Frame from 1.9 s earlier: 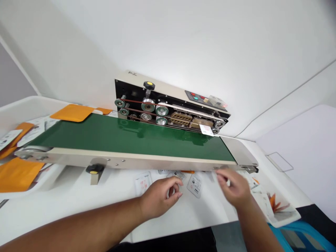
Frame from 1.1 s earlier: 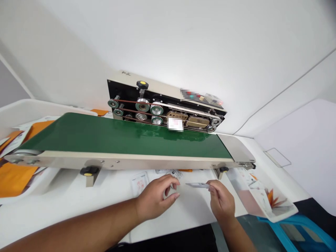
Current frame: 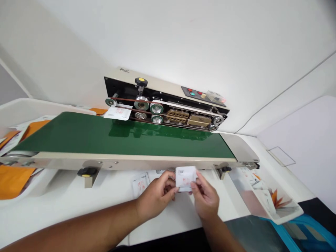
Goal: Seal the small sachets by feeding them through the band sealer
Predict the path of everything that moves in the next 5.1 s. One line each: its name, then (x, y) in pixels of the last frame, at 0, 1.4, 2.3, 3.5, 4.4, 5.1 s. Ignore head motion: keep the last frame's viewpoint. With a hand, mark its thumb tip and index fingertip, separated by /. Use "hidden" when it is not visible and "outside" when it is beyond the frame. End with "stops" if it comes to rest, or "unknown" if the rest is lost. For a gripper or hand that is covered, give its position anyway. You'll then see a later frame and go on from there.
white sachet: (185, 178) (200, 126) (200, 126) (200, 126) (200, 126) hidden
white sachet: hidden (176, 175) (183, 184) (185, 196) (215, 129) (193, 126)
left hand: (178, 189)/(177, 183) (178, 198)/(178, 196) (179, 219)/(175, 224) (176, 191)/(177, 184) (177, 195)/(178, 185) (178, 198)/(176, 203)

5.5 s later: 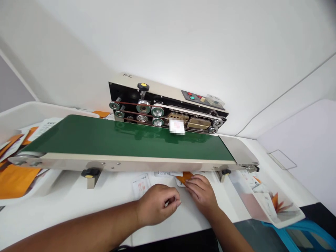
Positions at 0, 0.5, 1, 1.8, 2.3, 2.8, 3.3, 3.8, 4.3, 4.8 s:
orange sachet: (185, 178) (184, 205) (183, 210) (215, 170) (236, 138) (224, 134) (51, 121) stops
left hand: (178, 202)/(176, 207) (177, 204)/(183, 186) (176, 203)/(185, 195) (177, 200)/(179, 189) (177, 201)/(180, 190) (177, 202)/(180, 191) (177, 203)/(180, 194) (177, 203)/(179, 203) (176, 196)/(180, 183) (174, 189)/(175, 184)
right hand: (187, 187)/(183, 185) (187, 192)/(185, 192) (184, 193)/(184, 191) (221, 162)/(217, 156) (239, 134)/(242, 135) (228, 130)/(230, 131) (226, 131)/(227, 130) (188, 191)/(185, 178) (185, 193)/(182, 188) (190, 187)/(189, 183)

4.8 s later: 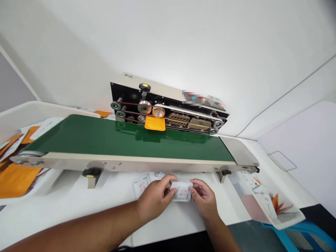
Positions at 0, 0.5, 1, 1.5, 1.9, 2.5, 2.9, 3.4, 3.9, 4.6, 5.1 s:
white sachet: (181, 191) (190, 206) (228, 132) (224, 132) (220, 133) (202, 131) stops
white sachet: hidden (163, 174) (163, 174) (163, 174) (163, 174) (163, 174) (162, 177) (166, 178) (181, 193) (179, 196) (178, 191)
left hand: (174, 189)/(176, 184) (176, 197)/(176, 189) (176, 199)/(178, 189) (176, 199)/(178, 190) (176, 199)/(178, 191) (177, 220)/(174, 224) (174, 243)/(173, 241) (177, 232)/(173, 235) (174, 198)/(177, 181) (175, 190)/(174, 188) (173, 182)/(176, 177)
right hand: (191, 187)/(189, 183) (195, 202)/(190, 198) (233, 137)/(236, 134) (226, 137)/(229, 135) (222, 138)/(223, 136) (187, 187)/(180, 182) (168, 195)/(164, 175) (168, 192)/(161, 187) (187, 187)/(185, 184) (184, 186)/(181, 184) (186, 185)/(184, 177)

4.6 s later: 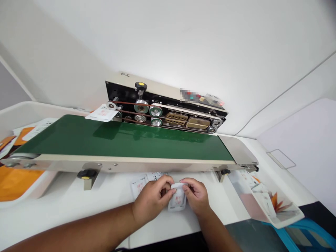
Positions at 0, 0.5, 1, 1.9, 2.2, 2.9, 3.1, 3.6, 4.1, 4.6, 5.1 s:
white sachet: (177, 197) (176, 191) (181, 187) (210, 166) (238, 137) (221, 132) (214, 131) (199, 129) stops
white sachet: (155, 177) (155, 177) (155, 177) (155, 177) (155, 177) (155, 177) (155, 177) (155, 177) (159, 179) (181, 186) (180, 187)
left hand: (173, 190)/(172, 189) (171, 182)/(174, 177) (175, 184)/(172, 185) (175, 187)/(173, 184) (175, 189)/(173, 187) (174, 192)/(174, 192) (174, 192)/(174, 191) (176, 201)/(174, 206) (176, 206)/(174, 211) (174, 197)/(178, 190) (172, 188)/(174, 184)
right hand: (183, 186)/(179, 184) (185, 185)/(183, 177) (186, 185)/(185, 177) (213, 167)/(213, 156) (239, 137)/(241, 134) (224, 132)/(227, 130) (217, 131)/(219, 129) (184, 191)/(178, 186) (169, 199)/(163, 182) (177, 190)/(176, 189) (183, 188)/(181, 179)

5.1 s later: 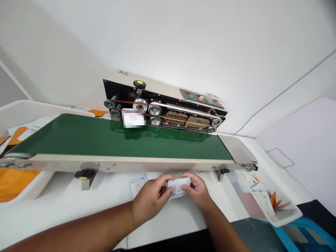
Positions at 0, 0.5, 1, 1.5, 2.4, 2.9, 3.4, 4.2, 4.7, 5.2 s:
white sachet: (179, 187) (180, 196) (247, 132) (215, 131) (186, 126) (186, 126) (186, 126) (186, 126) (186, 126) hidden
white sachet: (138, 185) (138, 185) (138, 185) (138, 185) (148, 191) (159, 188) (172, 191) (184, 182) (209, 163) (229, 131)
left hand: (171, 188)/(173, 183) (172, 192)/(171, 190) (170, 195)/(173, 192) (171, 196)/(174, 193) unknown
right hand: (182, 187)/(180, 179) (184, 193)/(184, 193) (247, 138)/(249, 138) (220, 135)/(219, 132) (154, 215)/(146, 197) (165, 198)/(157, 193) (182, 184)/(178, 181) (190, 185)/(186, 187) (218, 163)/(214, 162) (232, 136)/(232, 133)

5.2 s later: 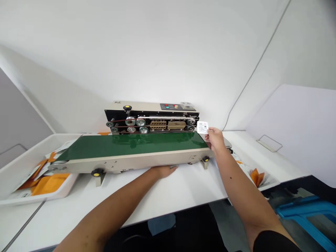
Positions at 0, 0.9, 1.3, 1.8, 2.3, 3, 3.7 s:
white sachet: (203, 127) (195, 128) (186, 128) stops
white sachet: hidden (176, 177) (178, 174) (184, 168) (181, 173) (184, 182) (202, 126)
right hand: (206, 130)/(207, 128) (198, 127)/(198, 128) (195, 130)/(196, 128) (185, 171)/(184, 168) (186, 171)/(182, 172) (186, 178)/(185, 181) (205, 128)/(206, 127)

